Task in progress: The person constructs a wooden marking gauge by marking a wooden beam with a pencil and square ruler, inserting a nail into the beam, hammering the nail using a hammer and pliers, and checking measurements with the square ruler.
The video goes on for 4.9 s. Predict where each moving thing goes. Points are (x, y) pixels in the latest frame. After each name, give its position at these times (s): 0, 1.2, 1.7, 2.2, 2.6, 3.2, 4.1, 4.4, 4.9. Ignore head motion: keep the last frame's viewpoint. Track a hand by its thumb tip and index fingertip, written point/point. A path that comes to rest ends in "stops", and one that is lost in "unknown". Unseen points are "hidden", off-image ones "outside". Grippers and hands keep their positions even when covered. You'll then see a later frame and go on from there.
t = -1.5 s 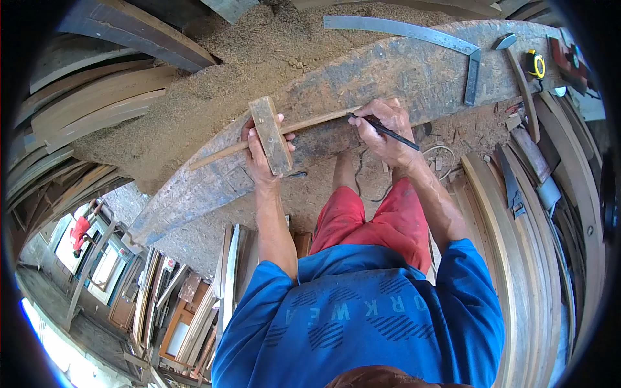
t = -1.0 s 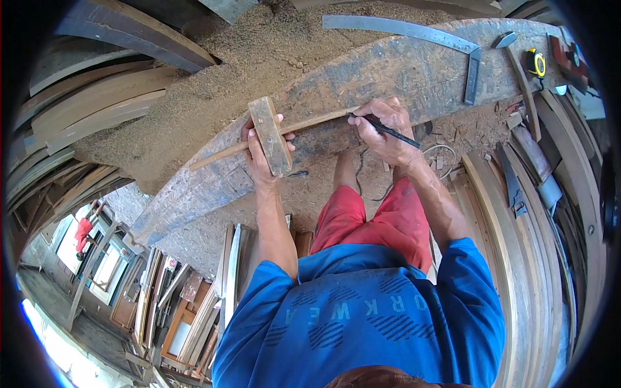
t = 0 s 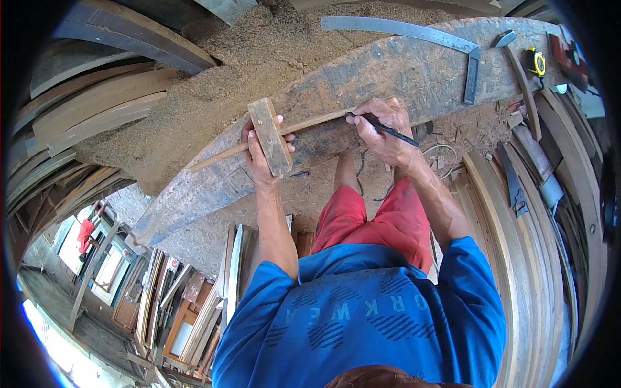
wooden marking gauge: (271, 138) (270, 136) (301, 136) (311, 141) (311, 144) (310, 140) stops
black pencil: (385, 129) (470, 66) (500, 125) (493, 159) (485, 158) (483, 156) (474, 152) (474, 150) (475, 147)
metal square ruler: (417, 32) (418, 32) (445, 67) (422, 125) (415, 127) (413, 126) (404, 123) (405, 121) (406, 116)
left hand: (248, 133)/(262, 117) (246, 131)/(262, 116) (274, 125)/(292, 109) (281, 129)/(308, 118) (280, 132)/(307, 126) (276, 131)/(304, 121) (273, 131)/(297, 122) (276, 127)/(300, 121) (276, 125)/(301, 120)
right hand: (361, 122)/(358, 118) (465, 72)/(488, 72) (487, 120)/(478, 119) (485, 158)/(476, 163) (479, 156)/(471, 160) (476, 156)/(468, 160) (468, 149)/(460, 157) (467, 147)/(459, 156) (471, 144)/(462, 149)

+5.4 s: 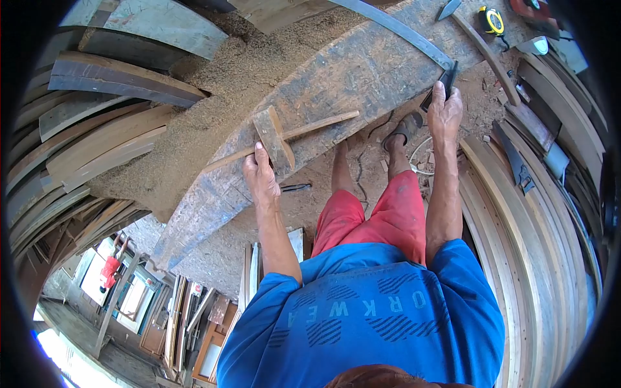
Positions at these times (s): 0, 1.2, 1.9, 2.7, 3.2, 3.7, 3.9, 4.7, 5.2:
black pencil: (451, 81) (434, 35) (434, 35) (434, 35) (434, 35) hidden hidden hidden hidden
wooden-handled hammer: (486, 50) (489, 52) (454, 53) (464, 72) stops
left hand: (257, 145)/(266, 141) (247, 154)/(260, 146) (252, 155)/(260, 152) (281, 205)/(286, 206) (341, 195)/(343, 184) (371, 202)/(368, 192) (377, 185)/(371, 176) (397, 244)/(394, 238) (394, 282)/(391, 276)
right hand: (438, 81)/(441, 90) (465, 51)/(477, 40) (474, 81)/(482, 77) (525, 109)/(532, 103) (417, 214)/(413, 219) (359, 251)/(353, 247) (355, 261)/(349, 257) (387, 343)/(385, 341) (392, 357)/(393, 356)

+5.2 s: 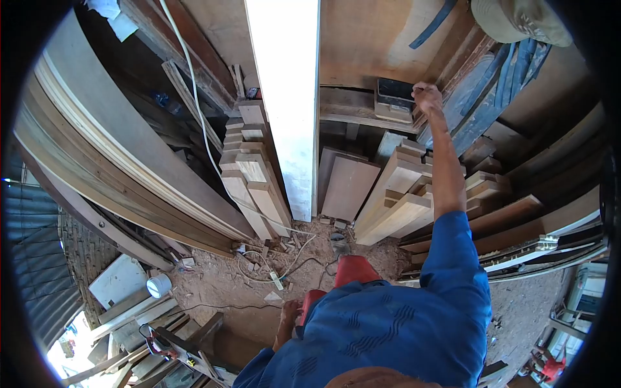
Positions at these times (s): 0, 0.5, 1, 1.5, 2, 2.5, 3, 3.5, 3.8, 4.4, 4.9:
left hand: (296, 301)/(298, 301) (295, 299)/(297, 301) (296, 290)/(296, 291) (298, 283)/(299, 284) stops
right hand: (414, 88)/(413, 88) (401, 91)/(401, 89) (402, 88)/(406, 86) (401, 115)/(398, 120) (395, 114)/(395, 119) (387, 114)/(388, 116) (379, 113)/(379, 118) (385, 91)/(388, 89) (377, 90)/(377, 86) (387, 86)/(384, 89) (362, 115)/(361, 115)

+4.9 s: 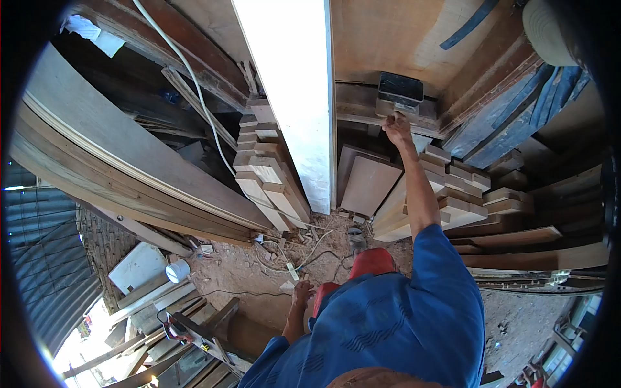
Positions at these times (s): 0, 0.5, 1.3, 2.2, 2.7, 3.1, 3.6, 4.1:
small black container: (400, 89) (399, 89) (356, 89) stops
right hand: (384, 117)/(383, 117) (420, 99)/(425, 105) (371, 93)/(372, 94) (360, 84)/(359, 82) (333, 88)/(337, 86) (349, 90)/(350, 89) (359, 81)/(357, 82) (363, 122)/(362, 122)

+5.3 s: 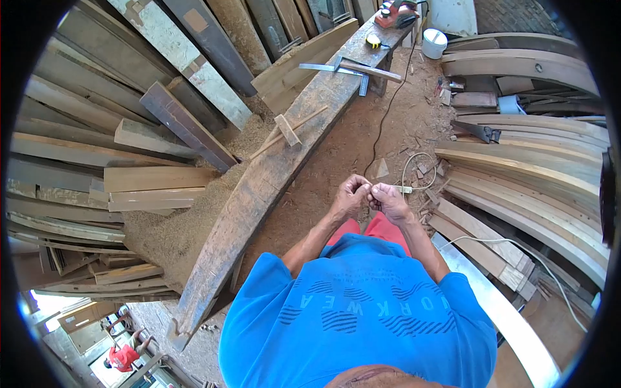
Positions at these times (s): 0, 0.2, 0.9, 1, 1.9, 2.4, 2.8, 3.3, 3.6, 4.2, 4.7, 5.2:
small metal nail: (372, 186) (342, 164) (307, 109) (310, 104) (314, 107) stops
left hand: (368, 185)/(367, 185) (339, 162)/(340, 162) (307, 109)/(305, 110) (310, 104)/(308, 106) (313, 107)/(312, 109) (313, 109)/(312, 110) (314, 108)/(312, 108) (315, 108)/(313, 108) stops
right hand: (374, 188)/(372, 194) (372, 175)/(373, 178) (334, 104)/(331, 99) (326, 106)/(324, 102) stops

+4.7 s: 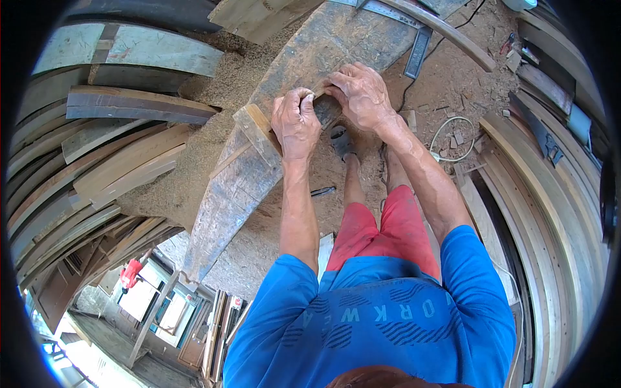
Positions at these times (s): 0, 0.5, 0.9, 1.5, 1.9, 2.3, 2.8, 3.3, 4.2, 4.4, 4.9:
wooden-handled hammer: (437, 24) (437, 24) (417, 12) (363, 94) (361, 110) (361, 117) (373, 69) (379, 75) stops
small metal nail: (313, 94) (315, 94) (315, 94) (314, 94) (313, 94) hidden hidden hidden (371, 91) (380, 97) (381, 99)
left hand: (311, 96)/(308, 94) (311, 96)/(310, 93) (312, 96)/(311, 93) (312, 99)/(309, 95) (312, 98)/(308, 95) (311, 99)/(308, 96) (311, 103)/(304, 91) (310, 104)/(305, 92) (310, 104)/(305, 92) (310, 106)/(303, 90) (244, 152)/(232, 159)
right hand: (333, 89)/(332, 81) (332, 89)/(331, 81) (441, 35)/(440, 16) (389, 128)/(384, 88) (385, 147)/(375, 108) (391, 148)/(374, 114) (401, 105)/(386, 73) (334, 99)/(324, 81) (384, 97)/(383, 92) (397, 105)/(393, 99) (400, 103)/(394, 98)

